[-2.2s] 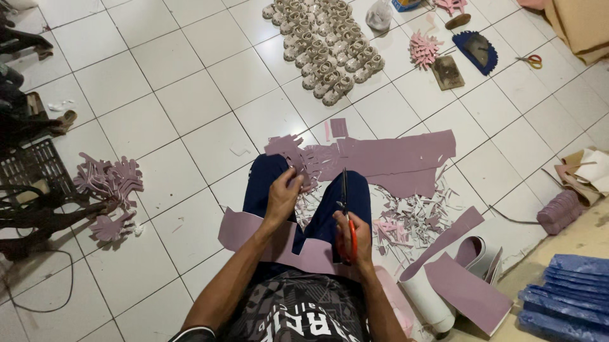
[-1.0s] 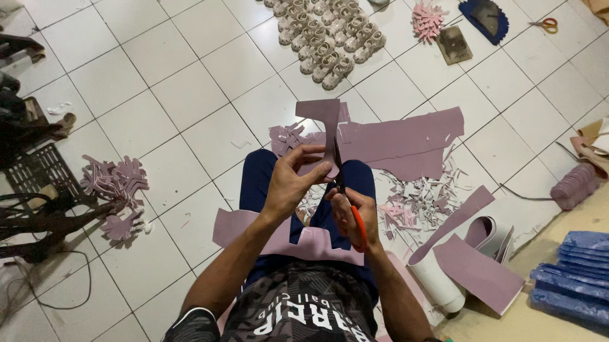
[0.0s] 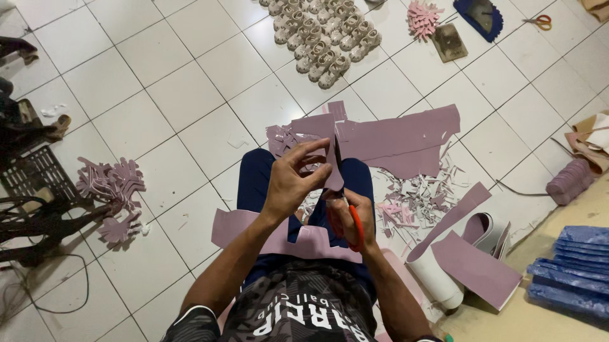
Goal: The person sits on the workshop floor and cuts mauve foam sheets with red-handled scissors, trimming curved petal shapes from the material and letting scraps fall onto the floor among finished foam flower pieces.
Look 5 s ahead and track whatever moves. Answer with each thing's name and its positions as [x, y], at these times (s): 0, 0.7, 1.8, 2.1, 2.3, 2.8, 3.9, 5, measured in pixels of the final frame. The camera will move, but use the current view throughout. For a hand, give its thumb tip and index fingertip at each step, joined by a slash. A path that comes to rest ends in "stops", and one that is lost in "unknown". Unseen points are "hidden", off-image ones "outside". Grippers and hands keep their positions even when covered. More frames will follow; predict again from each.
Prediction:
red-handled scissors: [344, 198] [346, 197] [339, 193] [341, 188] [340, 191] [341, 195] [336, 184] [338, 179]
small U-shaped mauve foam piece: [329, 144] [334, 162] [335, 183] [336, 192] [332, 192] [309, 187] [303, 174] [300, 173]
left hand: [329, 169]/[328, 143] [331, 173]/[331, 153] [325, 162]/[323, 147] [328, 171]/[326, 157] [327, 172]/[320, 147] [313, 172]/[309, 144] [323, 161]/[320, 140] [326, 157]/[323, 130]
right hand: [335, 198]/[323, 200] [338, 194]/[330, 202] [328, 192]/[318, 196] [326, 187]/[324, 192] [334, 192]/[321, 187] [333, 198]/[326, 200] [329, 184]/[319, 188] [333, 179]/[320, 180]

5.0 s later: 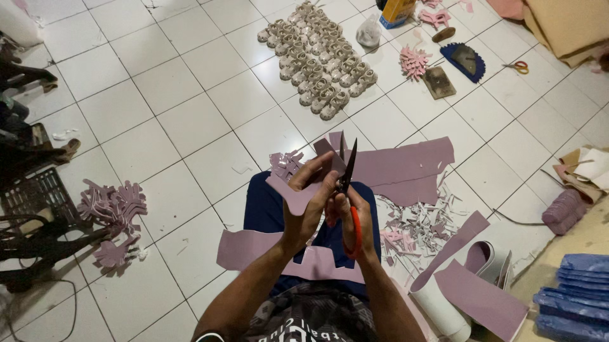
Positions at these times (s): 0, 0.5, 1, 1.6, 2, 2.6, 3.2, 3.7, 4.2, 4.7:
red-handled scissors: [344, 198] [344, 200] [346, 205] [346, 207] [350, 206] [349, 205] [369, 217] [374, 217] [390, 237] [383, 269]
small U-shaped mauve foam piece: [309, 191] [303, 182] [305, 172] [308, 176] [312, 182] [317, 182] [299, 159] hidden hidden hidden
notched mauve foam strip: [293, 266] [293, 266] [293, 266] [293, 266] [293, 266] [293, 266] [293, 266] [294, 267] [399, 140] [332, 228]
left hand: [335, 175]/[331, 151] [327, 173]/[318, 153] [325, 173]/[324, 152] [327, 178]/[331, 166] [331, 176]/[333, 168] [337, 176]/[338, 167] [316, 150]/[314, 158] [329, 264]/[331, 255] [370, 141]/[369, 127] [312, 231]/[317, 216]
right hand: [341, 197]/[327, 199] [343, 201]/[324, 198] [344, 207]/[328, 209] [346, 209]/[327, 206] [353, 204]/[329, 209] [351, 200]/[331, 215] [375, 213]/[352, 219] [378, 214]/[357, 218] [390, 241]/[372, 229] [392, 261]/[364, 260]

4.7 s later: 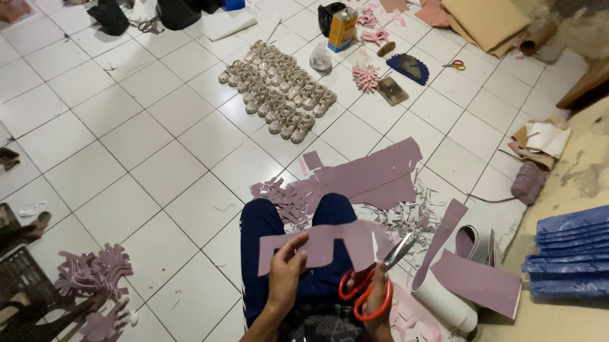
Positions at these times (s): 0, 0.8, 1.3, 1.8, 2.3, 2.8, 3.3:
red-handled scissors: [379, 274] [354, 261] [333, 248] [333, 260] [346, 266] [334, 265] [333, 268]
notched mauve foam strip: [321, 244] [317, 259] [310, 263] [303, 246] [316, 207] [324, 222] [326, 229]
left hand: [304, 252]/[306, 236] [279, 263]/[289, 248] [277, 276]/[285, 256] [280, 248]/[281, 231] [298, 213]/[293, 194] [308, 223]/[303, 203] [311, 232]/[305, 212]
right hand: [385, 263]/[360, 270] [356, 263]/[343, 272] [328, 259]/[336, 250] [317, 262]/[323, 259] [347, 264]/[334, 274] [331, 265]/[319, 269] [329, 267]/[326, 287]

